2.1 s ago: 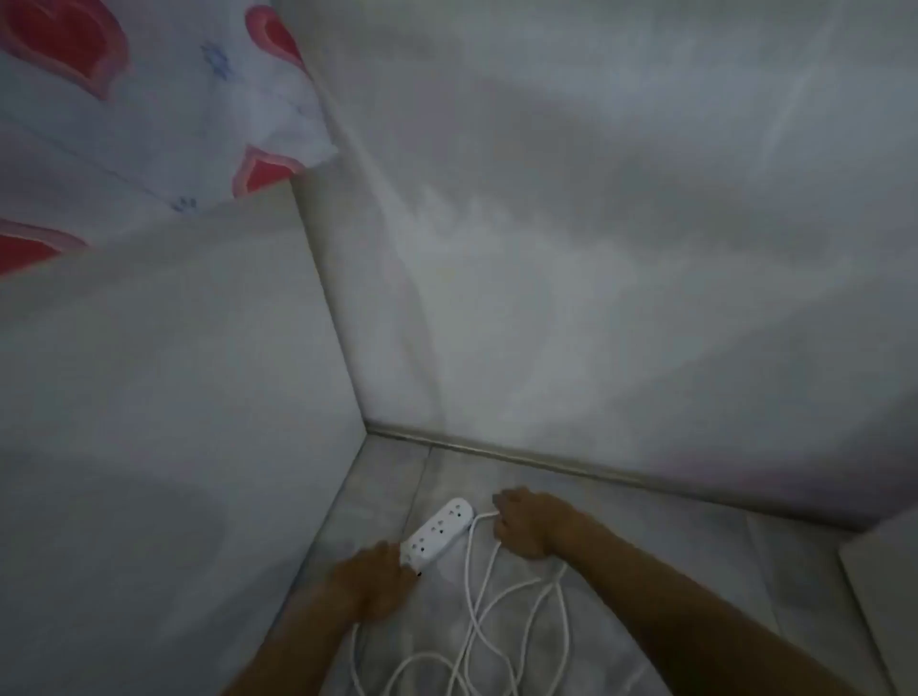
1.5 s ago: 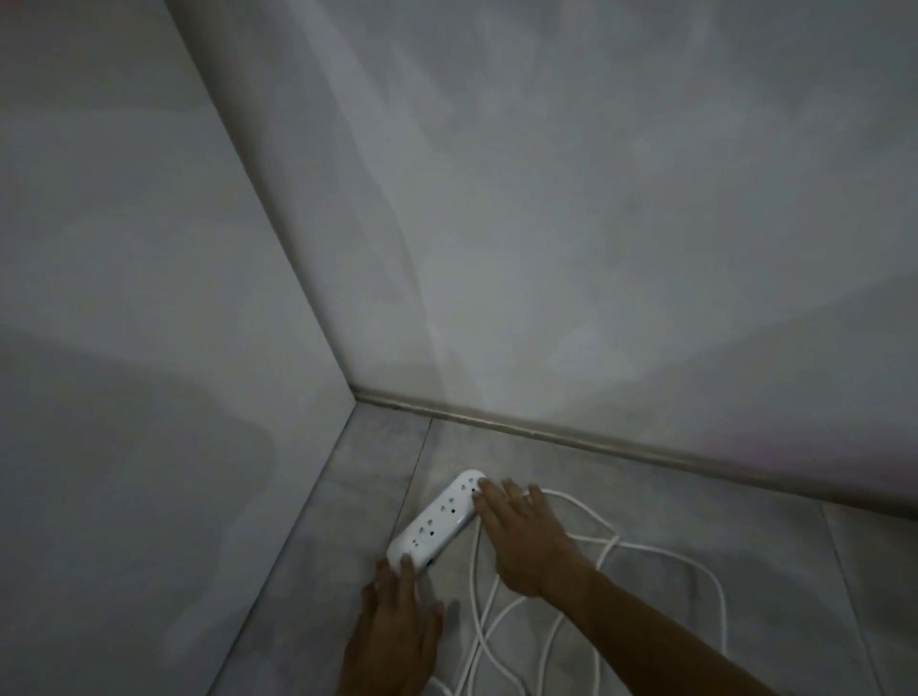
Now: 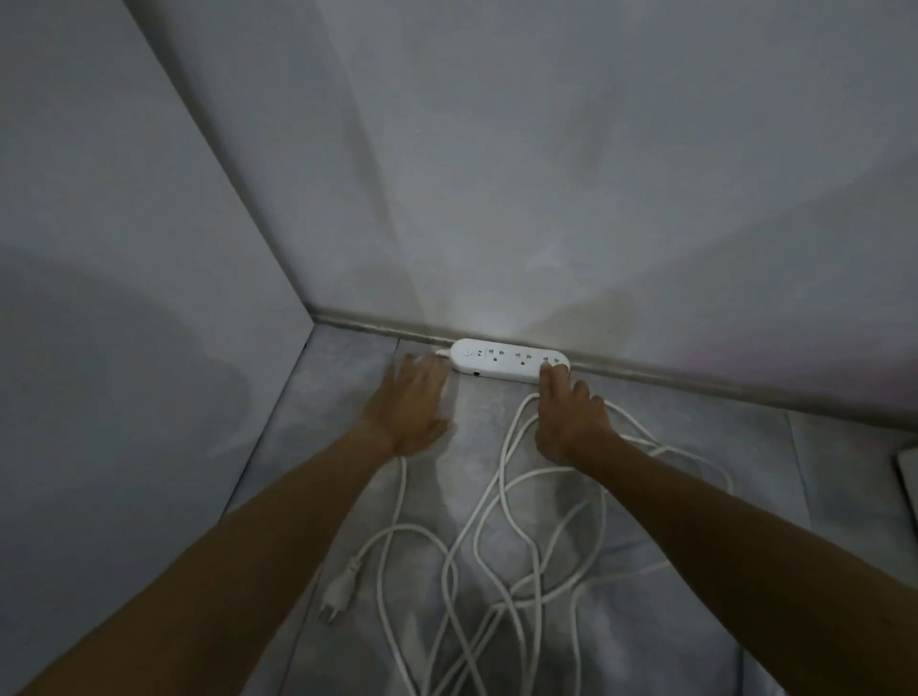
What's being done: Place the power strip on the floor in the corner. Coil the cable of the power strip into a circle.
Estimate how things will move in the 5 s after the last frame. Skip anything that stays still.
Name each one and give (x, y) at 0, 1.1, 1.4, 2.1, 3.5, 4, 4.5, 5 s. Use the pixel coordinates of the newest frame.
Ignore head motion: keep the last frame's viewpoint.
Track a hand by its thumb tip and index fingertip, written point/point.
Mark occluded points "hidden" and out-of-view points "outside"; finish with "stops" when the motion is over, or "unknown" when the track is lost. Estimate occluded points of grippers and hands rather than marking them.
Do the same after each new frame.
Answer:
white power strip: (509, 362) (509, 368) (510, 400) hidden hidden hidden hidden hidden
white power cable with plug: (495, 560) (462, 590) (476, 610) hidden outside outside outside (157, 546)
left hand: (448, 421)/(439, 372) (440, 412)/(412, 401) (415, 249)/(355, 246) unknown
right hand: (543, 420)/(551, 365) (489, 412)/(505, 373) (435, 374)/(423, 369) outside (550, 464)/(556, 502) unknown

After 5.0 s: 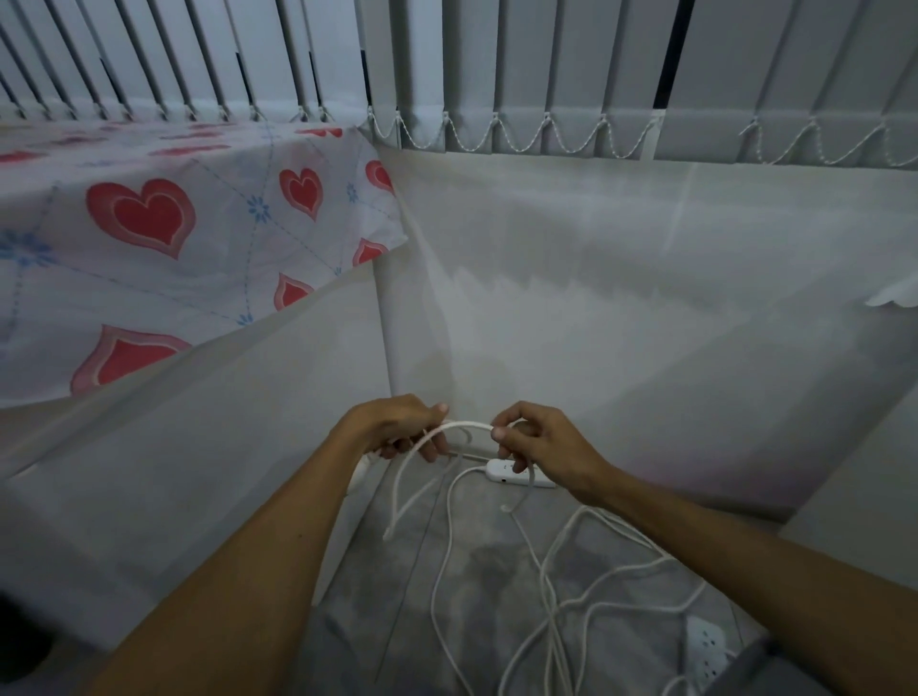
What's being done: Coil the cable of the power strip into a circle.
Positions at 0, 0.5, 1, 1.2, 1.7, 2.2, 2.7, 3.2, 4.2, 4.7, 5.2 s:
white power cable with plug: (466, 426) (448, 438) (478, 446) (484, 437) (495, 351) (436, 334) (403, 410) (454, 436) (483, 481) (484, 486) (483, 477)
left hand: (445, 408)/(441, 455) (444, 428)/(452, 452) (475, 421)/(434, 437) (485, 396)/(446, 410) (403, 248)/(395, 283) (259, 251)/(286, 286) (378, 288)/(378, 336) (485, 389)/(477, 427) (468, 423)/(431, 438) (477, 404)/(438, 438) (498, 411)/(516, 462)
right hand: (495, 430)/(497, 434) (467, 442)/(476, 443) (466, 505)/(480, 477) (469, 515)/(469, 509) (500, 565)/(493, 562) (562, 550)/(556, 551) (512, 471)/(520, 492) (497, 407)/(506, 406) (503, 441)/(539, 444) (507, 429)/(531, 447) (532, 415)/(551, 441)

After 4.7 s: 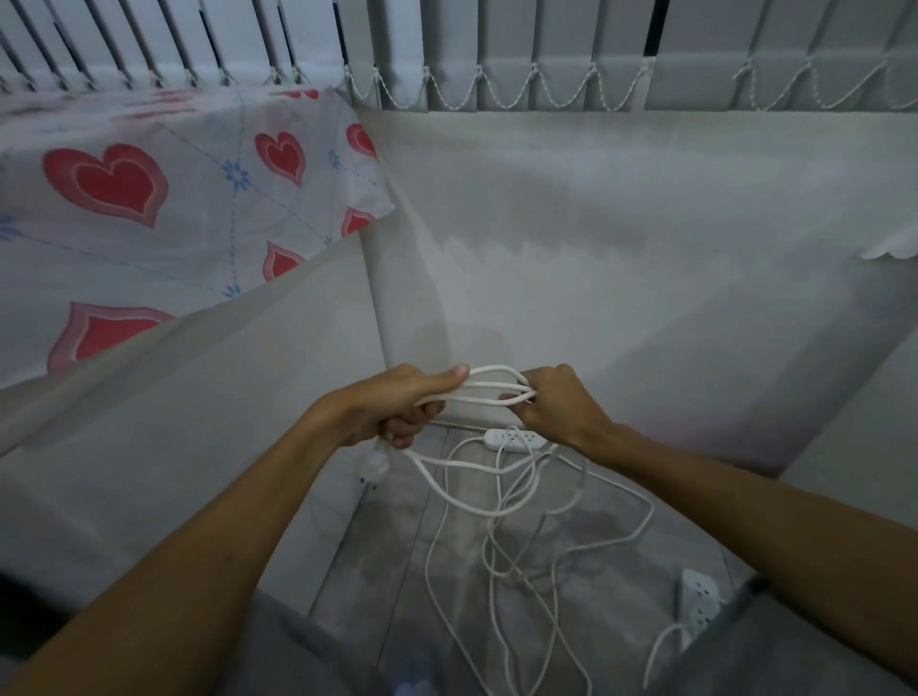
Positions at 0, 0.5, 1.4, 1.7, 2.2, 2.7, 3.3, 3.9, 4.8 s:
white power cable with plug: (480, 452) (480, 443) (505, 426) (484, 420) (466, 316) (408, 349) (456, 380) (466, 469) (437, 448)
left hand: (470, 371)/(433, 406) (492, 377)/(511, 427) (511, 347)/(510, 380) (465, 316)/(467, 335) (370, 218)/(389, 232) (351, 245)/(363, 265) (476, 346)/(462, 378) (502, 368)/(480, 411) (424, 381)/(399, 409)
right hand: (502, 396)/(527, 413) (527, 381)/(546, 406) (502, 344)/(532, 366) (540, 409)/(508, 411) (540, 535)/(524, 534) (530, 443)/(521, 456) (461, 478)/(457, 486) (503, 386)/(514, 397) (546, 448)/(540, 437)

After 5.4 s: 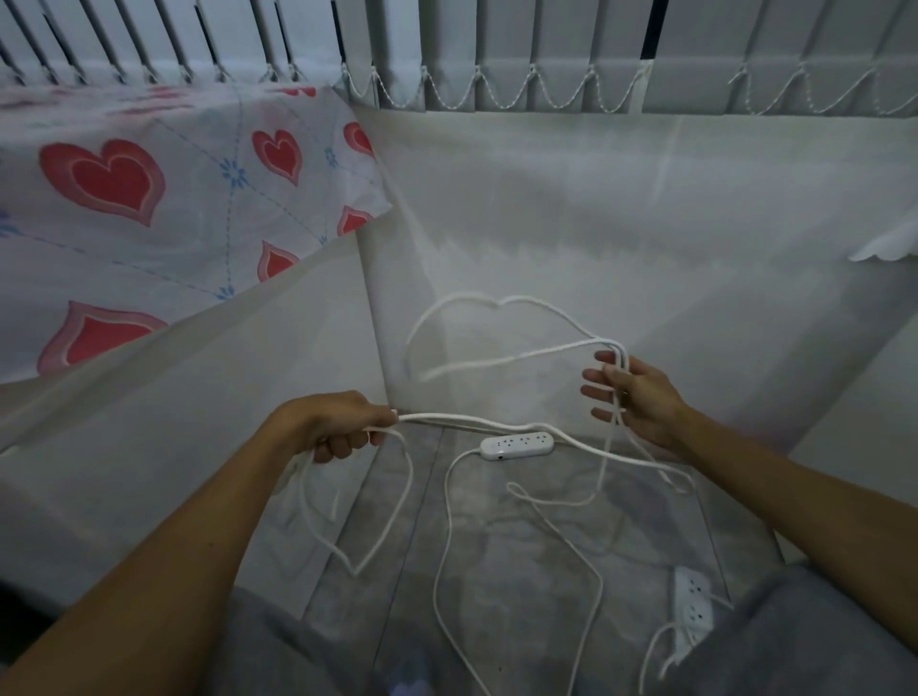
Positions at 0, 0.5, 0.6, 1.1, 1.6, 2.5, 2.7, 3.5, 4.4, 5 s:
white power cable with plug: (452, 423) (430, 455) (430, 452) (437, 451) (439, 331) (464, 470) (469, 489) (466, 481) (468, 473) (474, 474)
left hand: (392, 417)/(374, 438) (421, 393)/(402, 418) (421, 389)/(403, 416) (427, 361)/(414, 391) (353, 271)/(368, 280) (515, 396)/(501, 428) (509, 416)/(504, 457) (499, 389)/(457, 409) (484, 376)/(472, 425) (472, 388)/(472, 421)
right hand: (604, 370)/(594, 361) (579, 423)/(568, 423) (578, 434)/(565, 430) (529, 445)/(527, 423) (541, 495)/(536, 489) (469, 487)/(487, 500) (496, 462)/(510, 459) (523, 468)/(519, 457) (482, 407)/(466, 410) (468, 438)/(476, 411)

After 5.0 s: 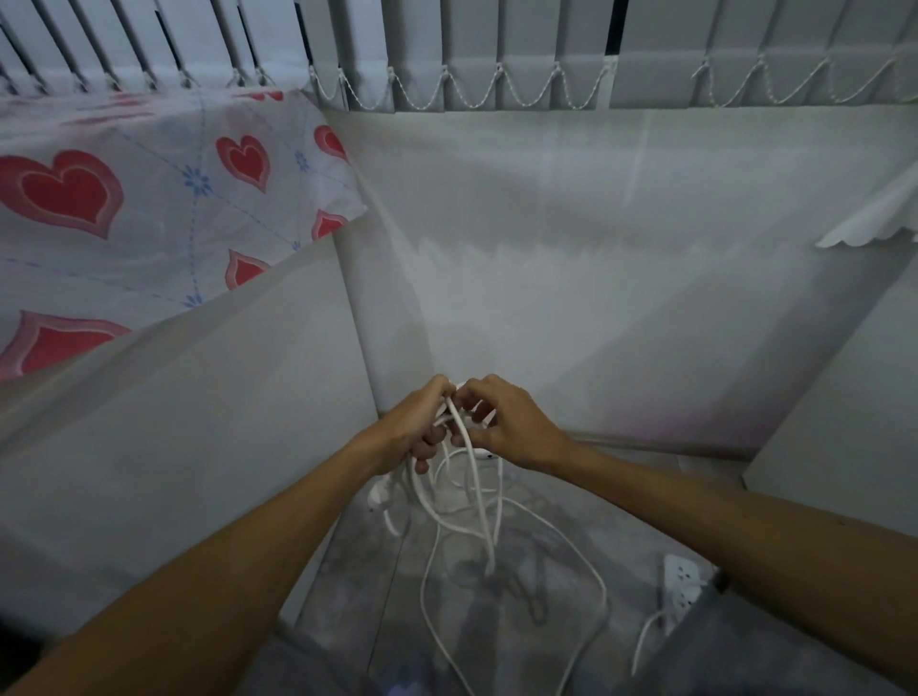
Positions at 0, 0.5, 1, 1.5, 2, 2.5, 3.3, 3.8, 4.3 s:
white power cable with plug: (456, 474) (458, 466) (480, 464) (499, 452) (516, 446) (462, 433) (441, 447) (431, 469) (474, 454)
left hand: (452, 388)/(452, 421) (447, 390)/(455, 427) (447, 401)/(457, 442) (464, 476)/(461, 505) (477, 447)/(468, 479) (474, 394)/(482, 402) (465, 442)/(437, 452) (445, 343)/(429, 391) (459, 352)/(472, 374)
right hand: (449, 438)/(456, 410) (451, 393)/(447, 427) (482, 413)/(471, 426) (514, 382)/(528, 384) (497, 376)/(510, 382) (431, 445)/(428, 445) (465, 454)/(439, 387) (453, 380)/(458, 383) (473, 355)/(485, 362)

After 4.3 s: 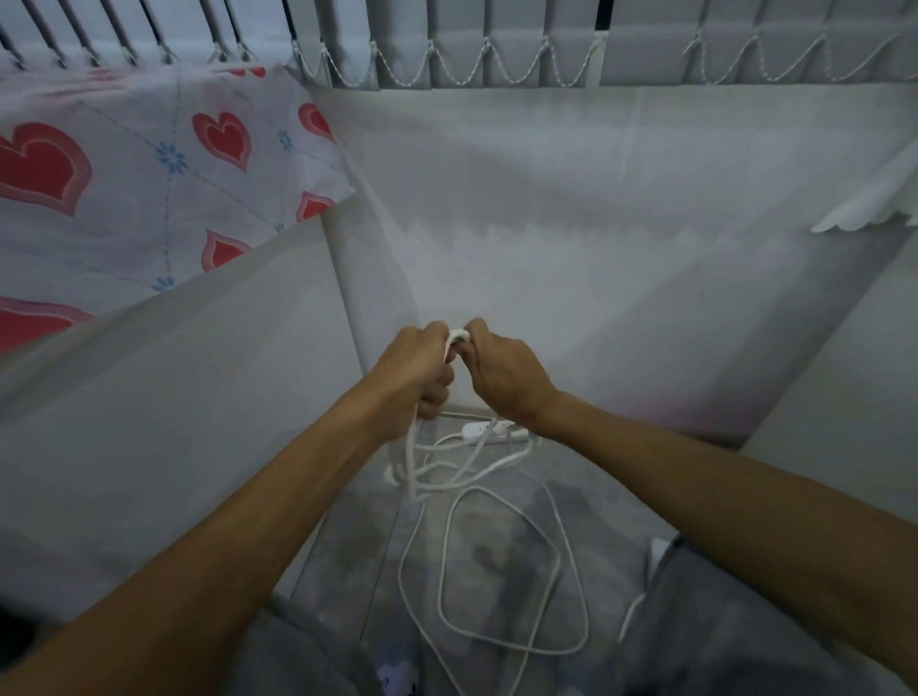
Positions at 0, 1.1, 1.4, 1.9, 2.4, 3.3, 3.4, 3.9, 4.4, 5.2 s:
white power cable with plug: (456, 438) (515, 399) (501, 365) (491, 355) (466, 336) (440, 330) (423, 318) (355, 315) (353, 330) (381, 400)
left hand: (441, 335)/(454, 358) (483, 286)/(495, 342) (496, 344)/(487, 353) (466, 344)/(485, 335) (462, 314)/(439, 326) (351, 231)/(366, 281) (325, 219)/(344, 267) (228, 220)/(256, 261) (272, 224)/(320, 279) (434, 318)/(430, 369)
right hand: (456, 339)/(470, 346) (535, 300)/(541, 314) (558, 281)/(559, 306) (568, 281)/(560, 317) (521, 287)/(517, 328) (494, 328)/(454, 391) (473, 390)/(463, 438) (503, 575)/(487, 584) (468, 427)/(469, 435) (443, 387)/(450, 370)

